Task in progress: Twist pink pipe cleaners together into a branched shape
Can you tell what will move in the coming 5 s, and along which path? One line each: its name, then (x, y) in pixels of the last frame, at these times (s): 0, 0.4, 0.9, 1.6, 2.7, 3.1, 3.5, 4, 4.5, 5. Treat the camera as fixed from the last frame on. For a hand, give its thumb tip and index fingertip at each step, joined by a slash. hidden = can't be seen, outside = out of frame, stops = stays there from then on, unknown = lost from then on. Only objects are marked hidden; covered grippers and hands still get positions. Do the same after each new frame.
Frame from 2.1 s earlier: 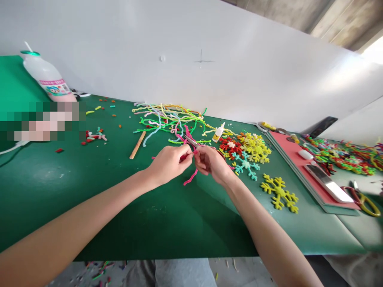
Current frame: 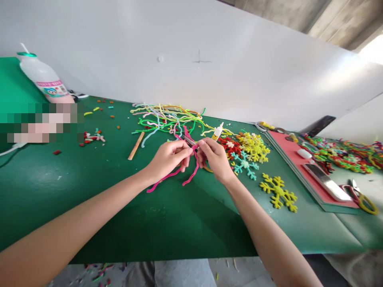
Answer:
pink pipe cleaner bundle: (194, 148) (185, 153) (186, 151) (191, 156) (188, 158) (186, 157) (188, 155) (184, 156) (188, 155) (189, 155)
left hand: (194, 149)/(189, 160) (192, 143)/(191, 141) (188, 137)/(188, 141) (192, 139)/(193, 144) (193, 145)/(189, 151) (187, 139)/(187, 149) (191, 143)/(189, 154) (189, 145)/(184, 153) (192, 152)/(188, 158) (193, 151)/(188, 157)
right hand: (200, 140)/(197, 150) (182, 158)/(184, 164) (185, 155)/(189, 165) (188, 159)/(185, 170) (184, 161)/(181, 169) (183, 163)/(181, 171) (185, 157)/(183, 166) (185, 156)/(188, 165) (196, 152)/(195, 154) (195, 153)/(191, 155)

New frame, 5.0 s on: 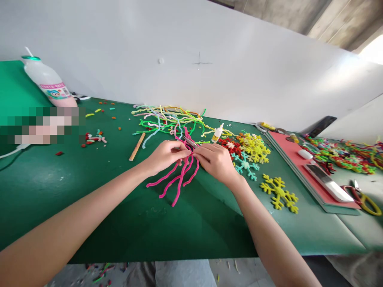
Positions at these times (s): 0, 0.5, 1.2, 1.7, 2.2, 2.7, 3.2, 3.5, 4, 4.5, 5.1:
pink pipe cleaner bundle: (190, 156) (189, 158) (190, 157) (192, 157) (192, 156) (191, 154) (188, 158) (185, 160) (185, 163) (182, 159) (183, 161)
left hand: (193, 151)/(188, 158) (194, 154)/(189, 161) (193, 155)/(189, 159) (194, 152)/(190, 155) (193, 153)/(189, 158) (194, 151)/(189, 156) (192, 155)/(185, 160) (190, 161)/(181, 164) (190, 165)/(185, 167) (186, 159)/(181, 164) (186, 164)/(180, 166)
right hand: (196, 154)/(192, 155) (195, 155)/(192, 155) (196, 152)/(196, 156) (194, 152)/(196, 158) (192, 155)/(196, 158) (192, 149)/(196, 154) (191, 156)/(187, 155) (190, 161)/(184, 162) (188, 163)/(193, 167) (187, 161)/(183, 159) (186, 164)/(189, 171)

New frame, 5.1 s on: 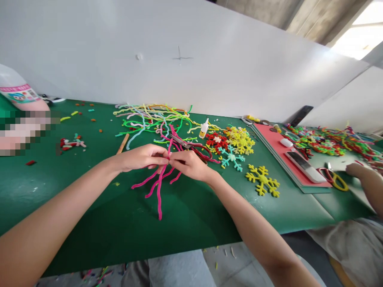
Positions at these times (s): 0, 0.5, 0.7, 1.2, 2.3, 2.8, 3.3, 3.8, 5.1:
pink pipe cleaner bundle: (168, 159) (171, 159) (171, 157) (172, 158) (175, 156) (173, 161) (175, 156) (174, 159) (173, 161)
left hand: (171, 163)/(165, 165) (173, 157)/(168, 160) (173, 155)/(167, 158) (173, 154)/(166, 160) (178, 156)/(172, 160) (172, 162)/(167, 164) (177, 158)/(171, 162) (178, 161)/(174, 164) (174, 156)/(170, 162)
right hand: (171, 162)/(175, 170) (174, 154)/(178, 163) (173, 152)/(179, 160) (175, 155)/(183, 160) (181, 146)/(185, 155) (176, 156)/(182, 160) (182, 146)/(186, 156) (174, 152)/(177, 158) (173, 160)/(177, 162)

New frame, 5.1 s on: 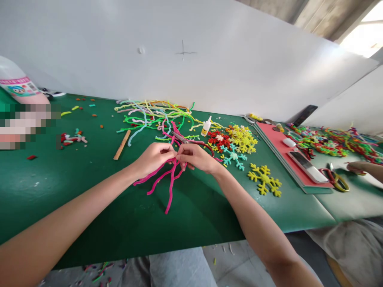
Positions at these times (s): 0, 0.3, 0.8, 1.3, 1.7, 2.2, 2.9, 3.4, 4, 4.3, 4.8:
pink pipe cleaner bundle: (175, 159) (175, 158) (172, 151) (177, 149) (175, 153) (175, 153) (172, 150) (174, 150) (176, 149) stops
left hand: (177, 154)/(173, 160) (177, 154)/(172, 160) (174, 143)/(170, 151) (176, 144)/(175, 149) (178, 147)/(176, 151) (179, 147)/(175, 150) (174, 138)/(172, 147) (177, 144)/(175, 148) (179, 146)/(176, 151) (180, 149)/(176, 152) (179, 150)/(177, 153)
right hand: (175, 158)/(180, 160) (173, 157)/(178, 160) (171, 156)/(175, 158) (179, 146)/(176, 156) (177, 152)/(176, 158) (172, 155)/(167, 162) (173, 148)/(174, 157) (174, 150)/(175, 158) (180, 147)/(177, 149) (180, 146)/(178, 149) (181, 146)/(179, 146)

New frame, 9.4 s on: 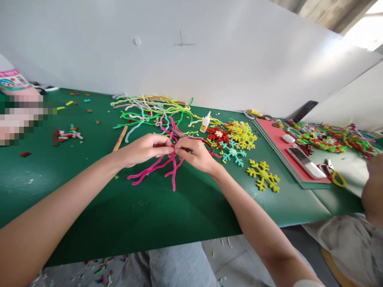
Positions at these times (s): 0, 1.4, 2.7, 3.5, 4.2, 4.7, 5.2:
left hand: (175, 150)/(169, 156) (176, 148)/(170, 153) (176, 148)/(170, 153) (179, 148)/(174, 152) (177, 144)/(172, 149) (179, 145)/(175, 148) (178, 145)/(177, 148)
right hand: (177, 150)/(177, 157) (176, 144)/(181, 154) (177, 145)/(183, 153) (177, 141)/(182, 151) stops

